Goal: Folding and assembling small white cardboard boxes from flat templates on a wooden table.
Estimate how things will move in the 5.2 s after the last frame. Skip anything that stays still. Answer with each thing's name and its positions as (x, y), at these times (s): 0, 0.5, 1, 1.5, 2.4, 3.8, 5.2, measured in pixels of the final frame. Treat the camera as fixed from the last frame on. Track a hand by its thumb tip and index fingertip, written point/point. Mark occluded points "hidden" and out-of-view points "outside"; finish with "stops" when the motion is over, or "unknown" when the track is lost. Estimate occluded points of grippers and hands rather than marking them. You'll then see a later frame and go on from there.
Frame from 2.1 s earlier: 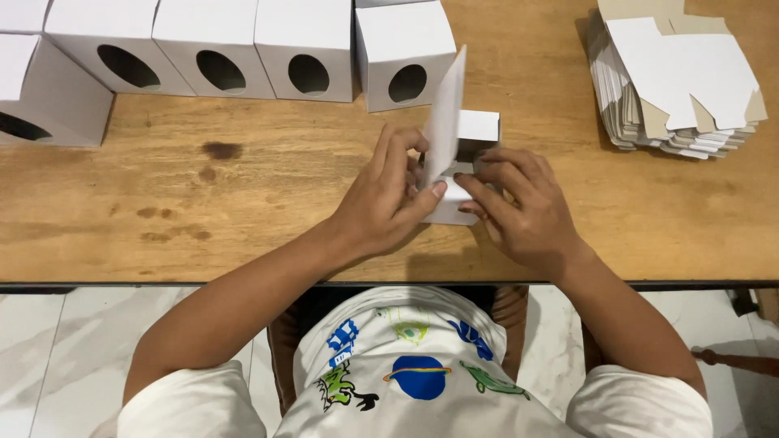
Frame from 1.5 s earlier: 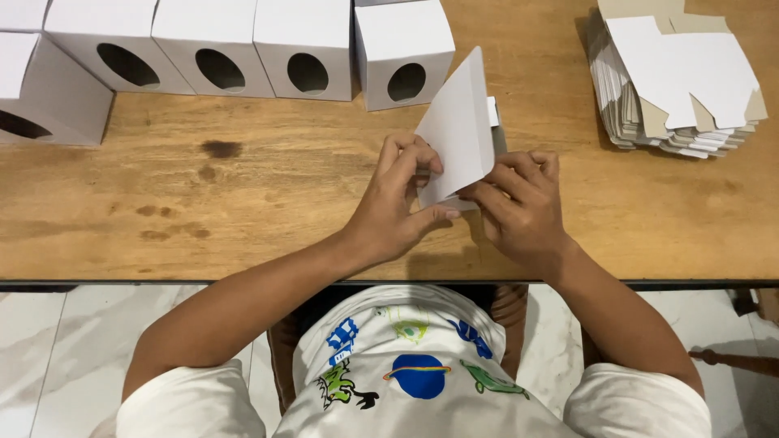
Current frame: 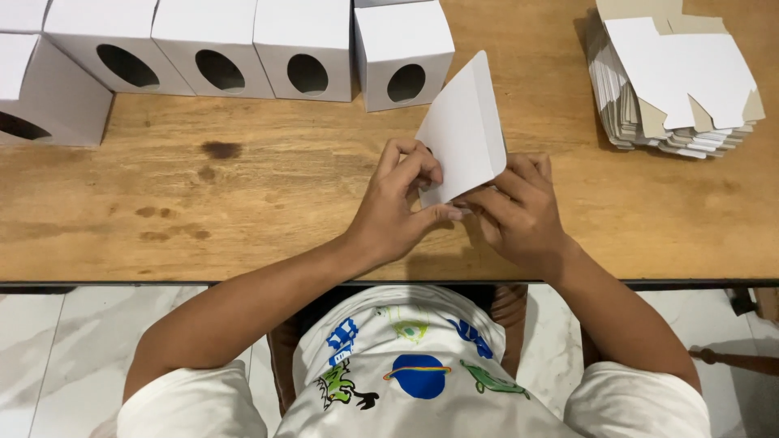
white cardboard box with oval window: (463, 158) (467, 166) (448, 198) (453, 198) (449, 208) (460, 209) (468, 222)
left hand: (463, 211)/(436, 182) (442, 186)/(428, 166) (415, 163)/(419, 140) (435, 216)/(423, 125) (431, 164)/(442, 128) (456, 219)/(461, 228) (428, 193)/(462, 176)
right hand: (461, 191)/(463, 198) (491, 187)/(496, 172) (502, 175)/(515, 172) (495, 174)/(532, 166) (495, 175)/(500, 155) (484, 200)/(486, 199) (503, 195)/(483, 180)

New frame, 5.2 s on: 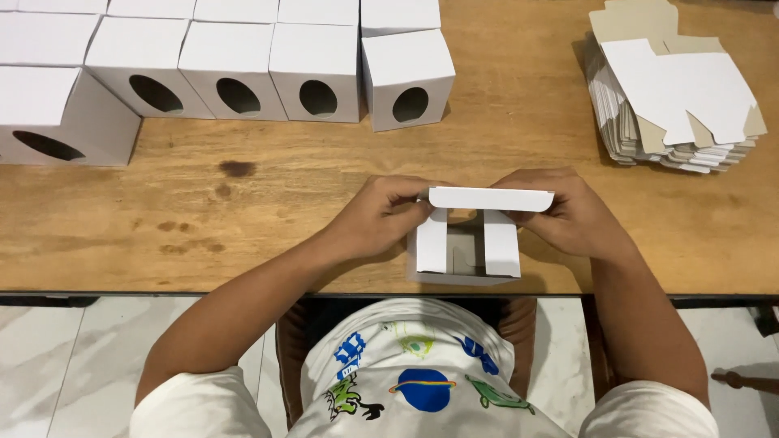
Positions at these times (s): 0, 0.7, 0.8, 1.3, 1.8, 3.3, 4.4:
white cardboard box with oval window: (469, 236) (475, 217) (478, 214) (461, 207) (446, 197) (453, 202) (451, 194)
left hand: (429, 208)/(462, 192) (433, 209)/(457, 170) (435, 216)/(459, 181) (435, 237)/(451, 213) (449, 230)/(456, 204) (418, 158)/(439, 160) (434, 196)/(437, 156)
right hand: (502, 210)/(483, 196) (509, 208)/(502, 203) (516, 206)/(501, 208) (493, 234)/(483, 191) (477, 219)/(472, 196) (477, 245)/(467, 214) (504, 214)/(502, 204)

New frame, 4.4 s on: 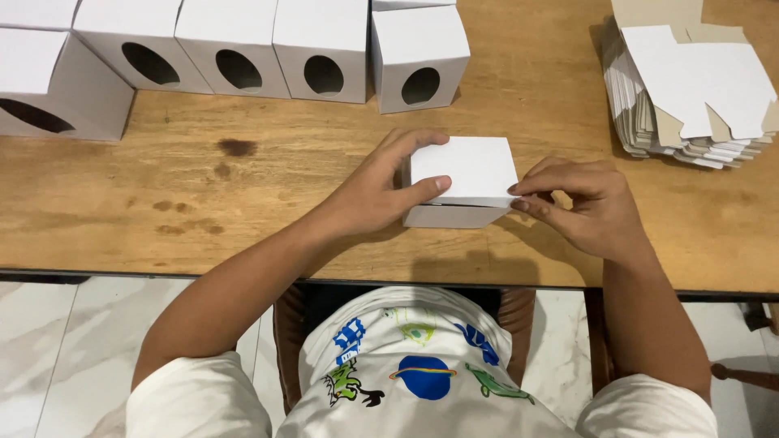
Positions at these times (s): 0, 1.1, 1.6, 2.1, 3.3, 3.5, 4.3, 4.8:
left hand: (443, 182)/(446, 140) (425, 204)/(442, 181) (429, 204)/(443, 179) (426, 203)/(441, 185) (438, 187)/(457, 166) (450, 189)/(448, 173) (457, 195)/(448, 194) (440, 191)/(429, 182)
right hand: (514, 203)/(513, 193) (512, 205)/(509, 195) (505, 205)/(508, 195) (505, 215)/(507, 199) (539, 176)/(508, 180) (494, 214)/(492, 182) (523, 191)/(492, 191) (511, 210)/(500, 166)

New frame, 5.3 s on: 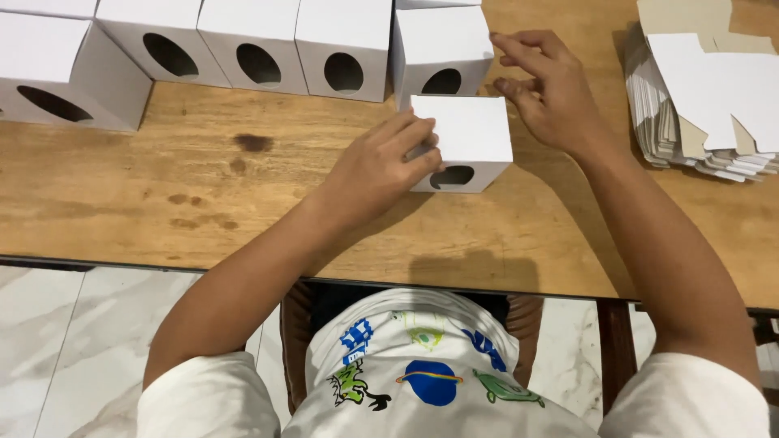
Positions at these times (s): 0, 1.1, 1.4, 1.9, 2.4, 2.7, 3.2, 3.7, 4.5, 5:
white cardboard box with oval window: (460, 142) (429, 122) (387, 137) (224, 109) (150, 88) (152, 82) stops
white cardboard box template: (718, 88) (718, 88) (718, 88) (718, 88) (718, 88) (718, 88) (718, 88) (718, 88) (748, 66) (616, 82)
left hand: (434, 169)/(430, 159) (400, 132)/(397, 135) (352, 161)/(346, 142) (173, 116)/(168, 114) (127, 112)/(108, 90) (139, 115)/(110, 88) (140, 103)/(121, 99) (533, 176)/(553, 158) (620, 196)/(664, 151) (544, 93)/(548, 43)
right hand: (503, 83)/(494, 42) (485, 82)/(481, 62) (435, 159)/(418, 134) (269, 145)/(246, 104) (197, 106)/(164, 64) (199, 105)/(170, 61) (227, 127)/(196, 62) (568, 154)/(566, 135) (764, 98)/(756, 70) (678, 146)/(766, 81)

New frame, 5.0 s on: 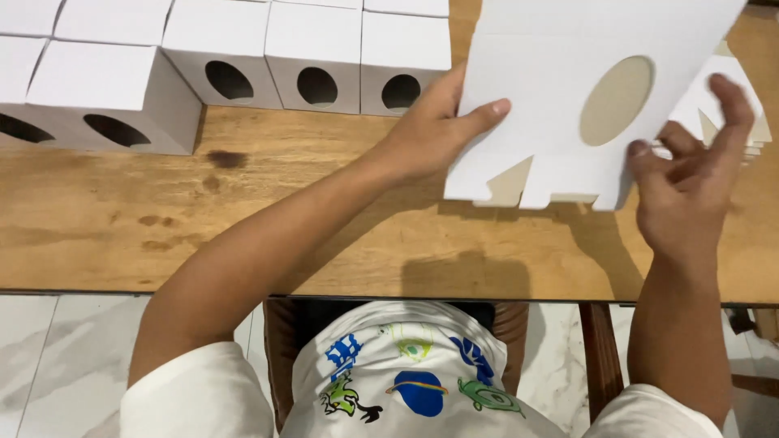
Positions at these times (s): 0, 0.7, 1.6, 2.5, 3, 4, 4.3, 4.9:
white cardboard box template: (578, 91) (425, 200) (463, 183) (466, 181) (457, 173) (459, 180) (462, 182) (465, 184)
left hand: (508, 105)/(510, 55) (378, 98)/(446, 156) (417, 162)/(426, 148) (411, 166)/(410, 115) (408, 135)/(397, 135) (447, 172)/(440, 154) (448, 169)/(444, 165) (457, 175)/(454, 177)
right hand: (642, 151)/(718, 87) (461, 232)/(465, 155) (479, 197)/(480, 118) (487, 189)/(479, 130) (485, 178)/(485, 121) (484, 183)/(488, 155) (485, 160)/(492, 166) (469, 163)/(471, 174)

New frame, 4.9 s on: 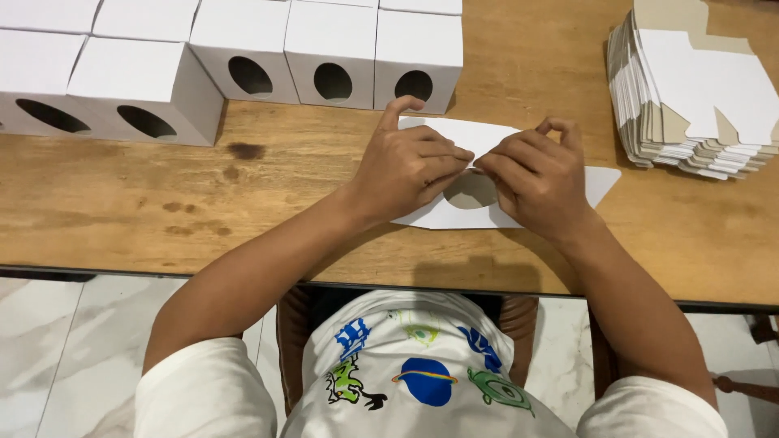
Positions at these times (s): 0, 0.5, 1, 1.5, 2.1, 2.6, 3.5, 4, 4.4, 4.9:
white cardboard box template: (475, 173) (477, 167) (478, 144) (474, 142) (474, 156) (465, 175) (482, 144) stops
left hand: (467, 167)/(465, 169) (458, 158)/(456, 154) (454, 170)/(455, 131) (442, 138)/(438, 111) (450, 188)/(463, 137) (449, 184)/(443, 128) (467, 155)/(457, 144) (464, 156)/(452, 172) (466, 183)/(453, 123) (421, 128)/(435, 93)
right hand: (480, 156)/(482, 166) (507, 144)/(516, 155) (493, 163)/(491, 174) (476, 173)/(479, 176) (515, 169)/(516, 175) (481, 217)/(487, 215) (503, 157)/(520, 149) (503, 160)/(500, 168) (504, 158)/(517, 172) (511, 162)/(520, 173)

